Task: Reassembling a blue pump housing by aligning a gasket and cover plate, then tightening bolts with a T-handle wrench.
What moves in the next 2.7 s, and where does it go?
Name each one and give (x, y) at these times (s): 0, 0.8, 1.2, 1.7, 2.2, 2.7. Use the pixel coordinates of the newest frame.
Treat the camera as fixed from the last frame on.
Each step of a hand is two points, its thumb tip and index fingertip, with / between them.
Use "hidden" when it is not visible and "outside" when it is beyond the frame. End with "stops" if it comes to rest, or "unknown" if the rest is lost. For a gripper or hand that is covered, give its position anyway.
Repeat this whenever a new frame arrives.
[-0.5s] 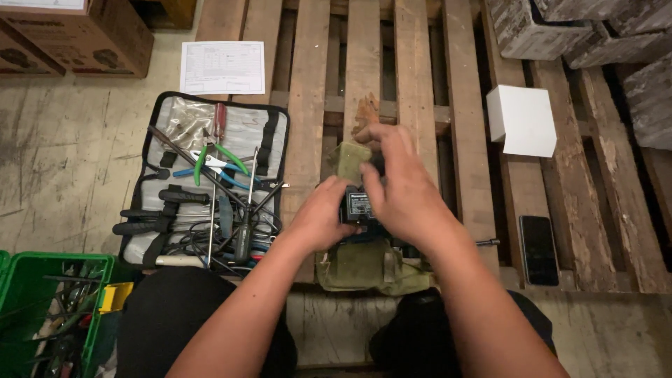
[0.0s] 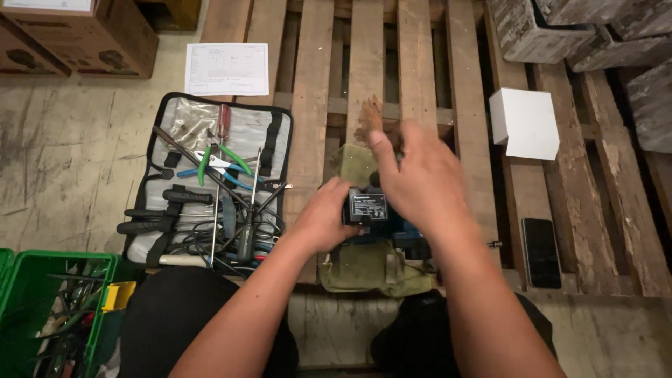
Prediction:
right hand: (371, 133)/(396, 153) (375, 156)/(392, 155) (377, 162)/(383, 156) (375, 164)/(369, 145) (381, 156)/(390, 162) (369, 173)/(379, 154)

